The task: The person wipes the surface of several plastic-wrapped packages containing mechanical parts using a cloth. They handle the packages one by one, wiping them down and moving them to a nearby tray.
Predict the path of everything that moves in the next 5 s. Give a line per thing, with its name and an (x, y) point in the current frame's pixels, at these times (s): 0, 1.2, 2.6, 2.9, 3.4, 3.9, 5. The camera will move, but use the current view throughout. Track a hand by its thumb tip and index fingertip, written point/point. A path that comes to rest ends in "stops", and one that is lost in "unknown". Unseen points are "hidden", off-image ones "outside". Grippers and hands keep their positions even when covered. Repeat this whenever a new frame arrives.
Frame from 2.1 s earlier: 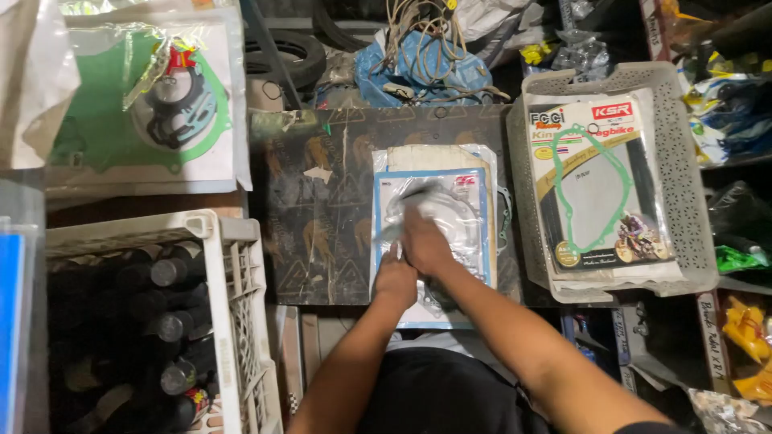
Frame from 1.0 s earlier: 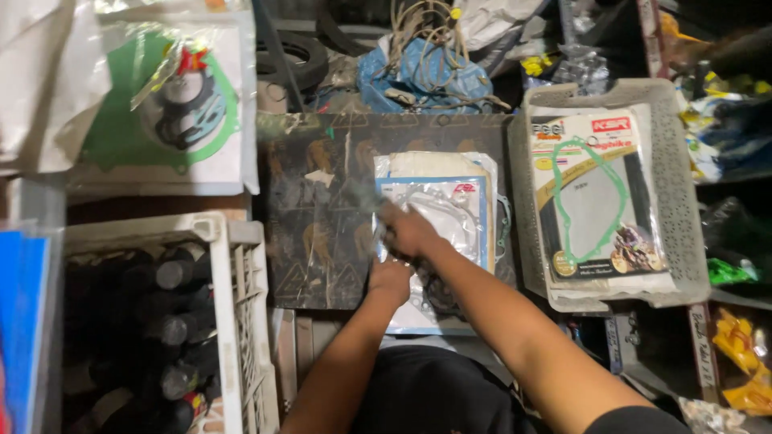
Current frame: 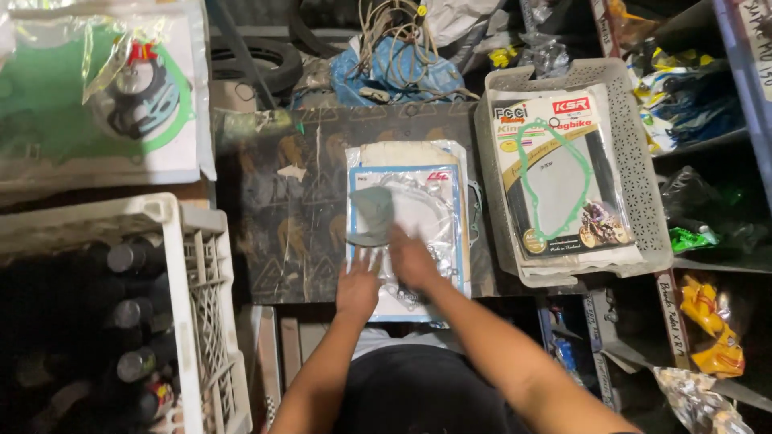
grey-green wiping cloth: (374, 212) (436, 239) (457, 244) (456, 243) (455, 241) (454, 239) (437, 228)
gasket package with light-blue border: (405, 242) (412, 229) (358, 184) (371, 156) (430, 145) (528, 148) (558, 169)
left hand: (381, 282)/(381, 256) (369, 298)/(366, 297) (326, 267)/(318, 254) (338, 243)/(337, 232) (398, 235)/(391, 223) (527, 230)/(498, 202) (415, 253)/(409, 252)
right hand: (391, 250)/(388, 229) (450, 273)/(448, 247) (447, 267)/(448, 259) (457, 263)/(451, 243) (498, 224)/(499, 226) (610, 214)/(616, 195) (448, 247)/(456, 203)

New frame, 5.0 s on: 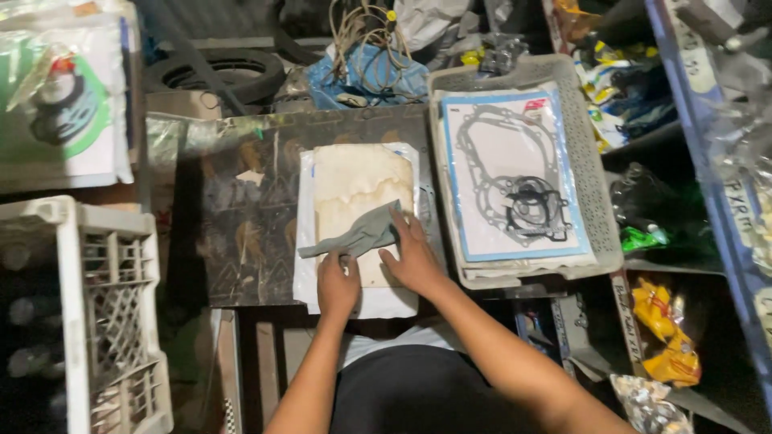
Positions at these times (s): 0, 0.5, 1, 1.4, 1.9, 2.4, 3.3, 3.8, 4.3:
grey-green wiping cloth: (367, 233) (361, 230) (388, 215) (360, 214) (306, 225) (308, 180) (326, 144) (309, 181) (387, 177)
left hand: (354, 258)/(350, 256) (328, 280)/(340, 260) (325, 289)/(345, 269) (314, 292)/(336, 279) (332, 295)/(338, 274) (335, 295)/(345, 279) (329, 283)/(343, 270) (328, 277)/(340, 267) (327, 283)/(338, 268)
right hand: (380, 253)/(392, 208) (354, 267)/(350, 246) (365, 252)/(378, 225) (342, 256)/(352, 230) (311, 254)/(314, 242) (314, 214)/(318, 205) (321, 176)/(329, 158) (318, 213)/(320, 200) (361, 210)/(382, 186)

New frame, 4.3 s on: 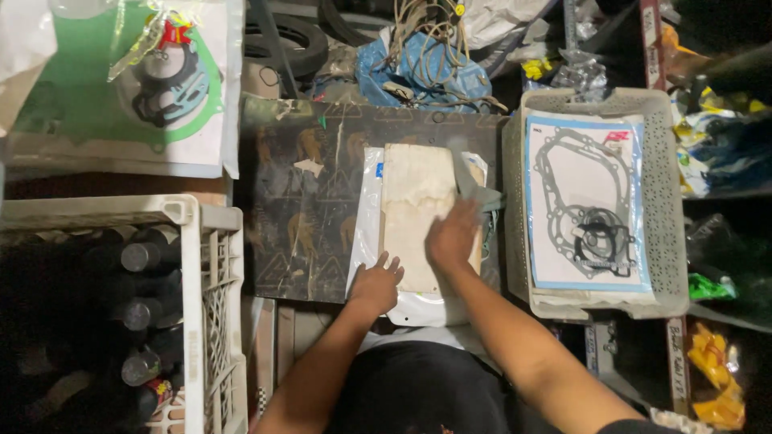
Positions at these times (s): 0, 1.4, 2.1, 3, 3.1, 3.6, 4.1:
grey-green wiping cloth: (474, 190) (456, 252) (458, 261) (475, 285) (455, 285) (439, 261) (436, 264)
worn blue gasket package with stained cream back: (431, 217) (431, 217) (429, 225) (434, 258) (434, 258) (428, 242) (423, 241)
small bunch of black O-rings: hidden hidden hidden (378, 223) (378, 223) (366, 202) (364, 196)
left hand: (393, 288)/(401, 272) (367, 269)/(370, 258) (399, 263)/(388, 257) (457, 319)/(450, 285) (434, 307)/(433, 284) (352, 236)/(344, 228) (351, 218)/(350, 218)
right hand: (436, 218)/(460, 197) (445, 269)/(453, 245) (461, 283)/(456, 267) (505, 281)/(497, 278) (479, 287)/(473, 278) (429, 280)/(430, 267) (455, 240)/(477, 228)

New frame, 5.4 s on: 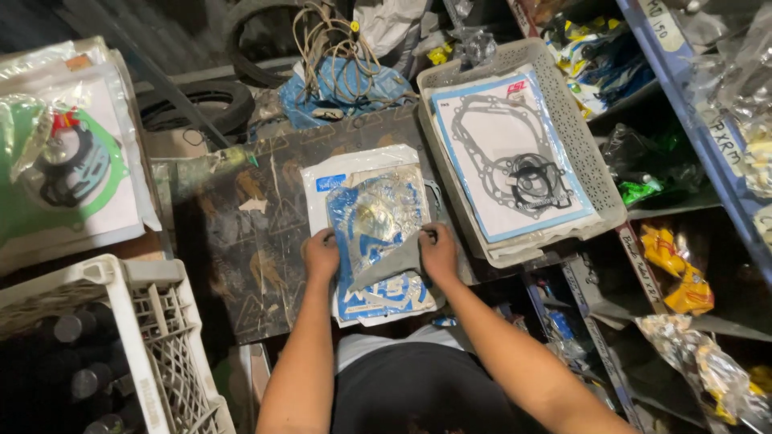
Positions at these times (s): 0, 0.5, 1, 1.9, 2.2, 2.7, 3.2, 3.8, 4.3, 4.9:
grey-green wiping cloth: (396, 260) (397, 260) (393, 258) (396, 205) (394, 189) (395, 166) (370, 182) (333, 285) (337, 272) (369, 223)
left hand: (331, 239)/(332, 231) (343, 227)/(335, 223) (352, 235)/(340, 220) (373, 257)/(373, 237) (389, 274)/(380, 238) (393, 280)/(378, 239) (385, 277)/(372, 245) (370, 328)/(357, 312) (367, 329)/(361, 303) (360, 328)/(357, 300)
right hand: (422, 233)/(424, 228) (408, 256)/(417, 239) (411, 255)/(413, 250) (412, 220)/(405, 207) (380, 215)/(387, 197) (370, 201)/(387, 177) (366, 219)/(365, 194) (350, 318)/(336, 302) (355, 291)/(341, 290) (374, 255)/(360, 232)

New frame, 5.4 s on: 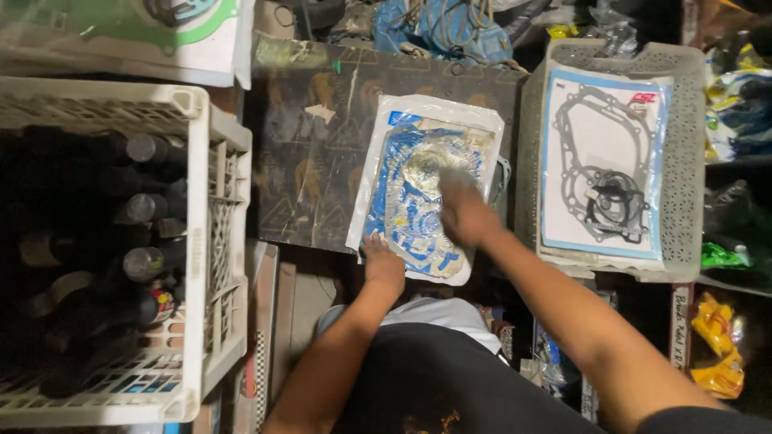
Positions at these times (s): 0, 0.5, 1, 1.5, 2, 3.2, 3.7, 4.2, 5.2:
grey-green wiping cloth: (454, 182) (449, 217) (457, 193) (454, 142) (480, 143) (481, 219) (449, 225) (452, 240) (479, 228)
worn blue gasket package with stained cream back: (431, 198) (434, 189) (430, 190) (426, 199) (425, 204) (428, 201) (400, 188) (398, 184) (438, 154)
left hand: (390, 265)/(385, 248) (424, 267)/(428, 244) (429, 270)/(425, 247) (414, 272)/(415, 259) (416, 281)/(410, 262) (405, 238)/(398, 218) (451, 205)/(437, 169) (451, 210)/(434, 162) (433, 165)/(461, 116)
right hand: (435, 214)/(439, 196) (437, 255)/(439, 229) (434, 238)/(445, 208) (430, 179)/(436, 166) (446, 166)/(460, 151) (455, 220)/(471, 217) (445, 219)/(447, 222) (457, 231)/(454, 229) (499, 219)/(495, 212)

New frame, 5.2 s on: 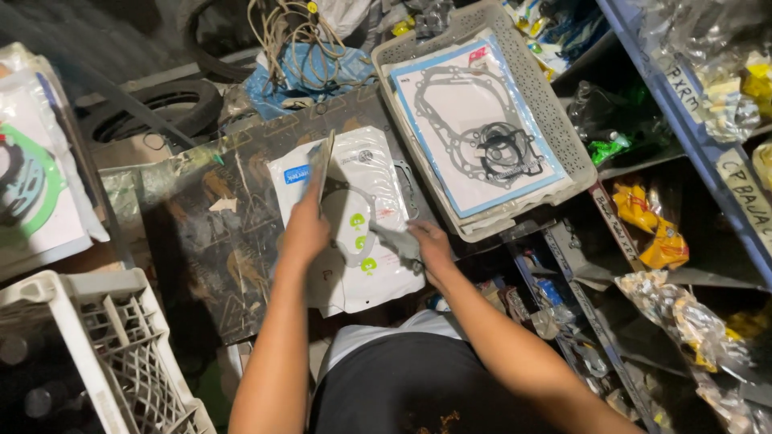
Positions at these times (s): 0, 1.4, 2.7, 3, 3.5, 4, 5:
grey-green wiping cloth: (399, 242) (355, 177) (381, 248) (405, 227) (381, 232) hidden hidden
worn blue gasket package with stained cream back: (316, 205) (372, 254) (370, 243) (366, 243) (345, 214) (396, 147) (481, 122)
left hand: (316, 217)/(318, 164) (335, 251)/(320, 237) (316, 247)/(311, 241) (317, 248)/(312, 242) (312, 212)/(307, 206) (364, 172)/(398, 135) (488, 163)/(497, 159)
right hand: (410, 227)/(408, 220) (347, 216)/(353, 189) (379, 283)/(375, 261) (408, 267)/(397, 240) (365, 234)/(367, 218) (378, 198)/(383, 177) (501, 112)/(510, 93)

